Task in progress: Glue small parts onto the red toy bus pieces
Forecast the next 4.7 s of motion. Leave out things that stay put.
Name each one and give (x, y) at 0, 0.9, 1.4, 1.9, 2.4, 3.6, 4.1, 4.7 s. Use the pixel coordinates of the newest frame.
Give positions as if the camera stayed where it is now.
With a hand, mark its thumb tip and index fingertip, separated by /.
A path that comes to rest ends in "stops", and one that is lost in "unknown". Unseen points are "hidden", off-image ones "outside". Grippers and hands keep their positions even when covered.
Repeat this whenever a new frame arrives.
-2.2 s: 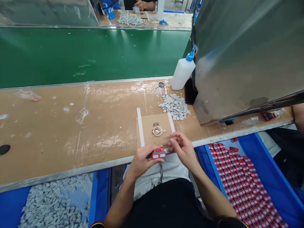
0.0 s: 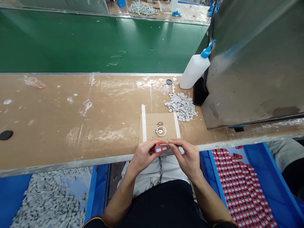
red toy bus piece: (161, 148) (160, 149) (158, 149) (158, 150) (158, 152) (159, 156) (159, 161) (168, 163)
thin wooden glue stick: (166, 144) (170, 134) (166, 132) stops
small grey plastic part: hidden hidden (181, 120) (185, 127) (178, 141) (162, 152) (162, 158) (171, 163)
left hand: (162, 149)/(164, 143) (162, 150)/(164, 144) (163, 153)/(162, 146) (163, 154)/(162, 147) (159, 154)/(163, 143) (160, 156)/(164, 149) (158, 157)/(163, 158) (163, 168)/(167, 165)
right hand: (170, 143)/(167, 145) (177, 135)/(173, 135) (183, 121)/(180, 119) (187, 130)/(182, 129) (178, 140)/(177, 142) (164, 152)/(163, 157) (163, 156)/(165, 159) (166, 169)/(167, 152)

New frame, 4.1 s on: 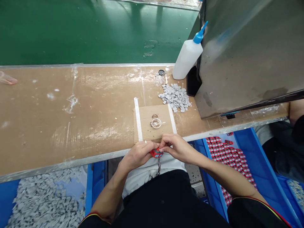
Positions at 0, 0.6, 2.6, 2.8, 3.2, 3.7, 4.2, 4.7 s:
red toy bus piece: (156, 153) (164, 153) hidden hidden hidden hidden hidden hidden
red toy bus piece: hidden hidden hidden hidden hidden hidden (171, 159) (151, 147)
small grey plastic part: (159, 149) (167, 153) hidden hidden hidden hidden hidden hidden
left hand: (154, 149)/(159, 149) (159, 159)/(163, 156) unknown
right hand: (159, 148)/(161, 151) (162, 160)/(163, 143) unknown

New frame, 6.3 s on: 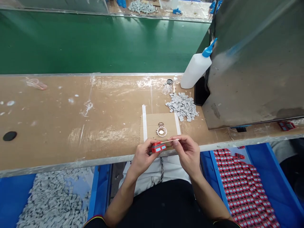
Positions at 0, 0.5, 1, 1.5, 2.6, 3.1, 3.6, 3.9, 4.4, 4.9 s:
red toy bus piece: (159, 147) (159, 148) (159, 148) (159, 149) (158, 150) (159, 150) (161, 153) (161, 154) (161, 156) (162, 159)
thin wooden glue stick: (167, 142) (164, 143) (165, 143) (166, 143) (166, 132) stops
small grey plastic part: hidden hidden hidden hidden (175, 110) (177, 129) (167, 150) (163, 151) (162, 152) (164, 156)
left hand: (161, 149)/(160, 146) (161, 150)/(161, 146) (161, 150)/(161, 146) (161, 151)/(161, 146) (161, 152)/(162, 148) (162, 153)/(162, 148) (160, 155)/(165, 144) (161, 158)/(162, 151) (159, 156)/(163, 152) (163, 158)/(166, 157)
right hand: (173, 140)/(171, 140) (169, 142)/(166, 143) (169, 142)/(166, 144) (172, 143)/(169, 143) (179, 116)/(175, 117) (178, 129)/(178, 132) (167, 150)/(166, 152) (162, 150)/(162, 151) (164, 152)/(164, 159) (164, 155)/(166, 159)

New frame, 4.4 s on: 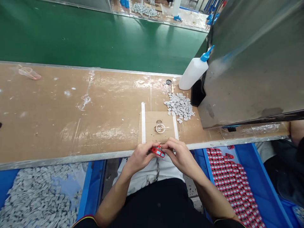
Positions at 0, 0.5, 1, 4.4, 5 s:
red toy bus piece: hidden hidden hidden (265, 155) (171, 152)
right hand: (163, 147)/(162, 154) (162, 150)/(163, 154) (160, 155)/(163, 154) (287, 162)/(248, 142) (167, 161)/(173, 146)

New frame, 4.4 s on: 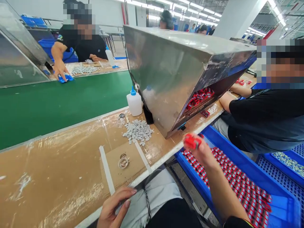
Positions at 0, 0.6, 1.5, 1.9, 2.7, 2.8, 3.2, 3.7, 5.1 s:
red toy bus piece: (192, 142) (128, 184) (125, 193) (120, 185) (123, 183) (124, 182) (126, 179) stops
thin wooden glue stick: (126, 161) (126, 161) (126, 161) (126, 161) (124, 158) (125, 158) (128, 162) (126, 174) (127, 169)
right hand: (198, 141)/(184, 136) (130, 195)/(131, 176) (128, 180)/(123, 203) (130, 164)/(132, 158) (126, 157)/(123, 160) (128, 156)/(125, 160) (132, 156)/(129, 158) (128, 169)/(124, 173) (129, 163)/(125, 168)

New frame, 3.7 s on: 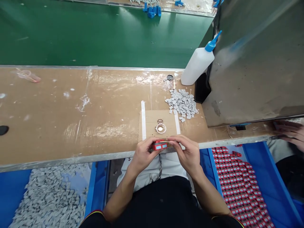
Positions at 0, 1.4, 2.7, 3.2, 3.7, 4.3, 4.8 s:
red toy bus piece: (160, 145) (160, 145) (160, 148) (161, 151) (162, 151) (161, 152) (162, 155)
thin wooden glue stick: (165, 142) (167, 138) (163, 131) stops
small grey plastic part: hidden hidden (186, 130) (165, 148) (164, 147) (165, 149) (165, 153)
left hand: (163, 147)/(162, 142) (163, 148)/(163, 142) (162, 151)/(165, 139) (161, 155)/(163, 145) (161, 153)/(164, 145) (162, 153)/(166, 148) (163, 155)/(166, 151)
right hand: (170, 140)/(165, 141) (175, 136)/(169, 137) (186, 131)/(185, 131) (166, 147)/(162, 145) (166, 147)/(165, 152) (166, 150)/(168, 156) (164, 153)/(167, 157)

